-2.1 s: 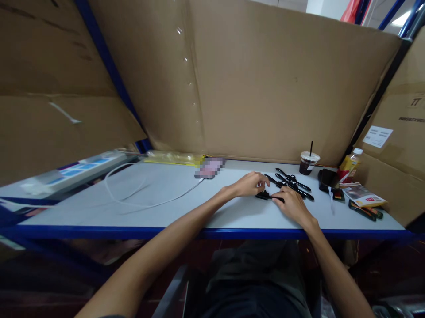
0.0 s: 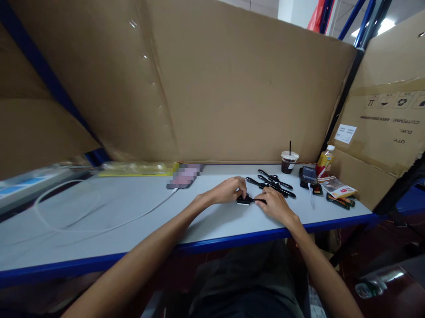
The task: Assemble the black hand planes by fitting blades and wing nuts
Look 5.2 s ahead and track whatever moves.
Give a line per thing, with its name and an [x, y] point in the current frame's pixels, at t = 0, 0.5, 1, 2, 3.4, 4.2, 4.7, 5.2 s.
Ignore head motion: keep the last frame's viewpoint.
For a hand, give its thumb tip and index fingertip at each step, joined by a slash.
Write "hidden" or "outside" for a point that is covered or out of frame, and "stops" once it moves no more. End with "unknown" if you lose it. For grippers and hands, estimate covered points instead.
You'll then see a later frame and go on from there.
black hand plane: [245, 200] [245, 200] [250, 198] [252, 197] stops
left hand: [238, 192]/[246, 199] [237, 192]/[246, 199] [236, 198]/[243, 196] [243, 200]/[249, 196] [243, 200]/[249, 195] [243, 200]/[241, 201] [249, 191]/[244, 192] [252, 195]/[248, 193]

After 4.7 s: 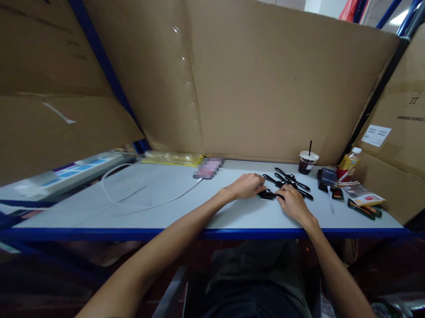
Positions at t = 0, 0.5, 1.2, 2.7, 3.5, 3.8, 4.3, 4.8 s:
black hand plane: [268, 195] [269, 195] [267, 194] [268, 196] [268, 196] [266, 194] [267, 193] [273, 188]
black hand plane: [291, 178] [291, 178] [291, 178] [291, 178] [291, 178] [294, 179] [299, 184] [301, 187]
left hand: [266, 188]/[261, 189] [268, 192]/[264, 190] [262, 187]/[264, 190] [265, 190]/[269, 195] [267, 191]/[270, 193] [269, 200]/[271, 195] [268, 198]/[273, 193] [269, 192]/[275, 186]
right hand: [278, 196]/[274, 195] [277, 196]/[273, 195] [277, 196]/[273, 195] [278, 197]/[272, 196] [302, 187]/[298, 183] [304, 189]/[300, 189] [306, 194]/[306, 190] [304, 195]/[307, 199]

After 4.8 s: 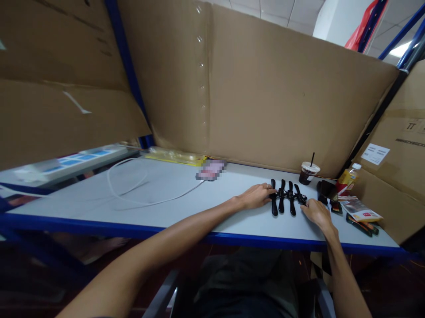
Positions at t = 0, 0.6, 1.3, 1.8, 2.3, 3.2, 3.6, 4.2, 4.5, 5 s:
black hand plane: [301, 198] [304, 192] [272, 203] [266, 204] stops
left hand: [269, 200]/[276, 194] [273, 206]/[275, 199] [270, 197]/[267, 197] [268, 199]/[261, 201] [263, 195]/[261, 198] [264, 195]/[261, 199] [266, 199]/[265, 200] [265, 198]/[263, 199] [266, 197]/[265, 198] [265, 198]/[263, 200]
right hand: [303, 206]/[306, 210] [306, 201]/[308, 206] [280, 211]/[279, 211] [270, 209]/[272, 208] stops

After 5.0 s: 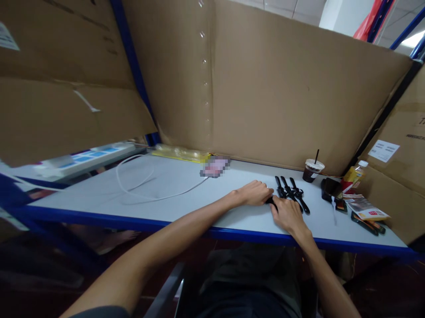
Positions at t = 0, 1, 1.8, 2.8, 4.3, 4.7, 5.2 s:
black blade cap with wing nut: hidden hidden hidden [270, 193] [252, 183] stops
left hand: [269, 195]/[266, 197] [268, 192]/[266, 194] [270, 195]/[268, 195] [267, 194]/[271, 193] [247, 180]/[251, 182] [245, 176]/[252, 172] [247, 174]/[252, 171]

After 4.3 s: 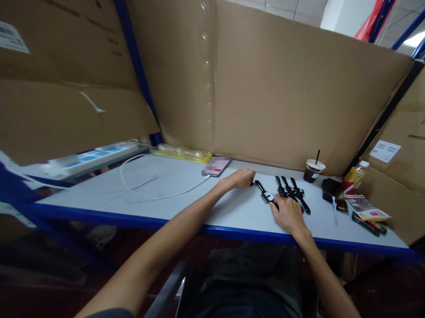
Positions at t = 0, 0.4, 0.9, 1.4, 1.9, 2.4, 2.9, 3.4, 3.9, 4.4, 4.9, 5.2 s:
black hand plane: [267, 196] [267, 196] [268, 196] [267, 197] [268, 199] [268, 198] [273, 193] [274, 192] [275, 193] [275, 193] [275, 193] [278, 195]
small steel blade: [268, 195] [268, 195] [268, 196] [269, 196] [268, 198] [266, 190] [258, 187] [262, 188] [261, 188] [262, 189] [262, 188] hidden
black blade cap with wing nut: [252, 183] [241, 178] stops
left hand: [248, 180]/[252, 182] [246, 176]/[253, 173] [248, 174]/[253, 171] [265, 190]/[270, 188] [267, 194]/[268, 196] [270, 185]/[268, 186] [255, 181]/[258, 184] [260, 181]/[263, 181] [261, 179]/[265, 179] [260, 182]/[264, 184] [263, 189]/[268, 191] [270, 202]/[278, 201]
right hand: [273, 203]/[274, 202] [273, 203]/[275, 202] [273, 203]/[275, 201] [273, 203]/[274, 201] [270, 204]/[272, 202] [271, 204]/[272, 201] [276, 201]/[279, 198] [277, 200]/[279, 198] [297, 195]/[297, 197] [311, 196]/[313, 199] [305, 202]/[309, 203] [306, 203]/[311, 207]

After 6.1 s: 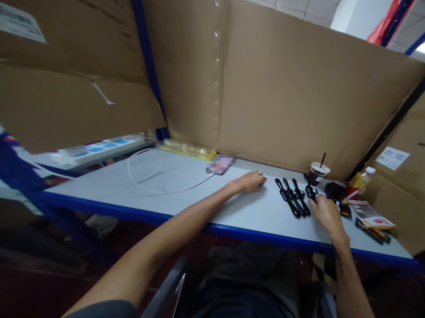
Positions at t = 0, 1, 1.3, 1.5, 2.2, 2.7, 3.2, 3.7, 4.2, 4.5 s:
black hand plane: [311, 192] [272, 203] [273, 203] [272, 203] [272, 204] [272, 201] stops
left hand: [255, 186]/[260, 187] [276, 199]/[270, 197] [277, 200]/[271, 197] [277, 200]/[269, 198] [274, 194]/[267, 196] [269, 195]/[264, 199] [266, 191]/[263, 195] [270, 195]/[262, 197] [269, 191]/[264, 193] [267, 195]/[263, 197]
right hand: [310, 201]/[313, 205] [276, 207]/[282, 207] [276, 207]/[283, 207] [275, 207]/[282, 207] [272, 207]/[277, 211] stops

